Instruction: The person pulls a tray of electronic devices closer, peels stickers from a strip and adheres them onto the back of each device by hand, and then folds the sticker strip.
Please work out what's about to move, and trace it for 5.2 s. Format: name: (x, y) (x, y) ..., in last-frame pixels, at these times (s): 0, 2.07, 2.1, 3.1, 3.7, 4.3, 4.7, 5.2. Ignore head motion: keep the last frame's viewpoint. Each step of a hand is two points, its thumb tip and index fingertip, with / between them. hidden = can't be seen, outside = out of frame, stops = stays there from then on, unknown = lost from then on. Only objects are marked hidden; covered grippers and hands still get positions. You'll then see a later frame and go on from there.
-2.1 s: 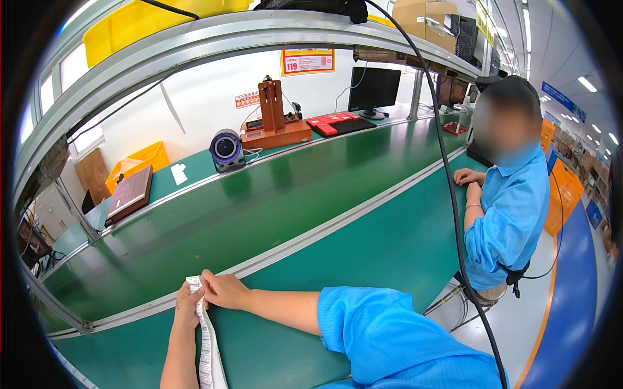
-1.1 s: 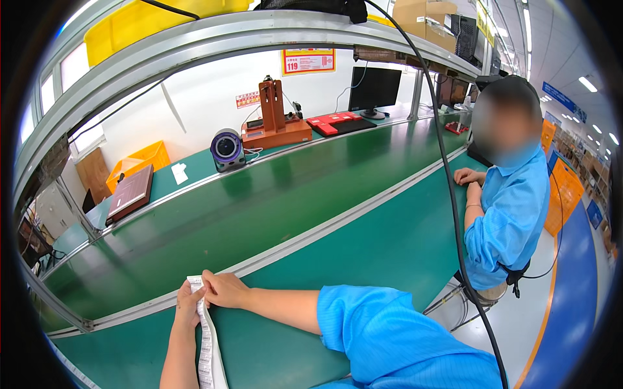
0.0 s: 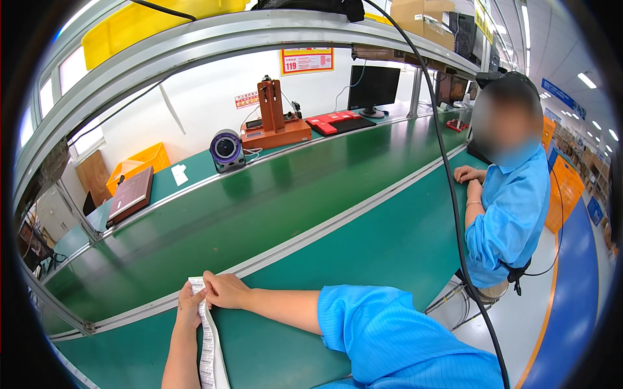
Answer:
white barcode sticker strip: (210, 336) (219, 344) (219, 343) (218, 345) (219, 343) (219, 341) (209, 331) (208, 330)
right hand: (208, 290)/(211, 286) (218, 286)/(220, 283) (218, 286)/(220, 283) (216, 285)/(218, 285) (214, 283)/(218, 283) (216, 281)/(219, 281) (204, 285)/(208, 284) (207, 287)/(208, 283)

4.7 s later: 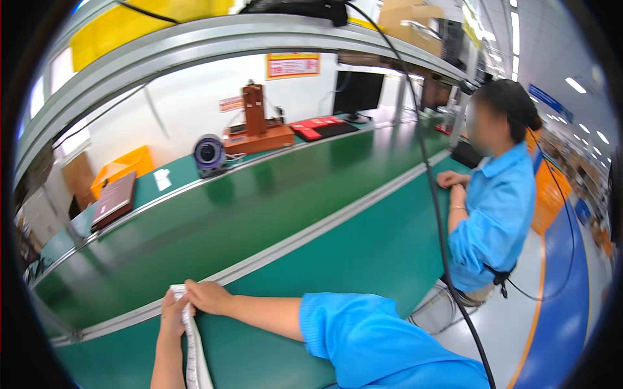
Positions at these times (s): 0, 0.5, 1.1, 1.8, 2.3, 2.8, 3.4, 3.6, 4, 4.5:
right hand: (187, 293)/(191, 292) (190, 295)/(190, 291) (189, 297)/(191, 292) (191, 300)/(193, 296) (194, 305)/(197, 301) (193, 303)/(196, 300) (194, 305)/(197, 299) (195, 305)/(199, 300) (195, 306)/(199, 302) (193, 301)/(193, 296)

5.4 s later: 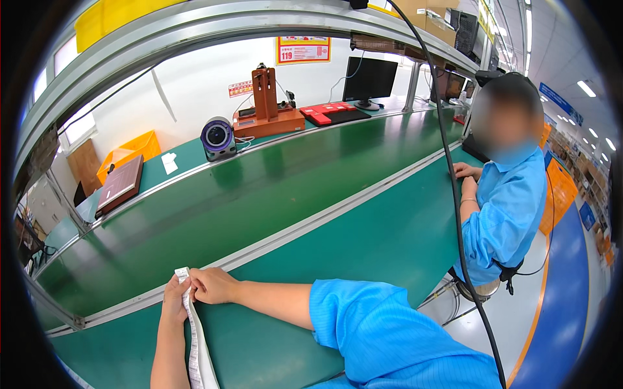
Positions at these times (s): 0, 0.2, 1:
white barcode sticker strip: (196, 328) (196, 328) (198, 341)

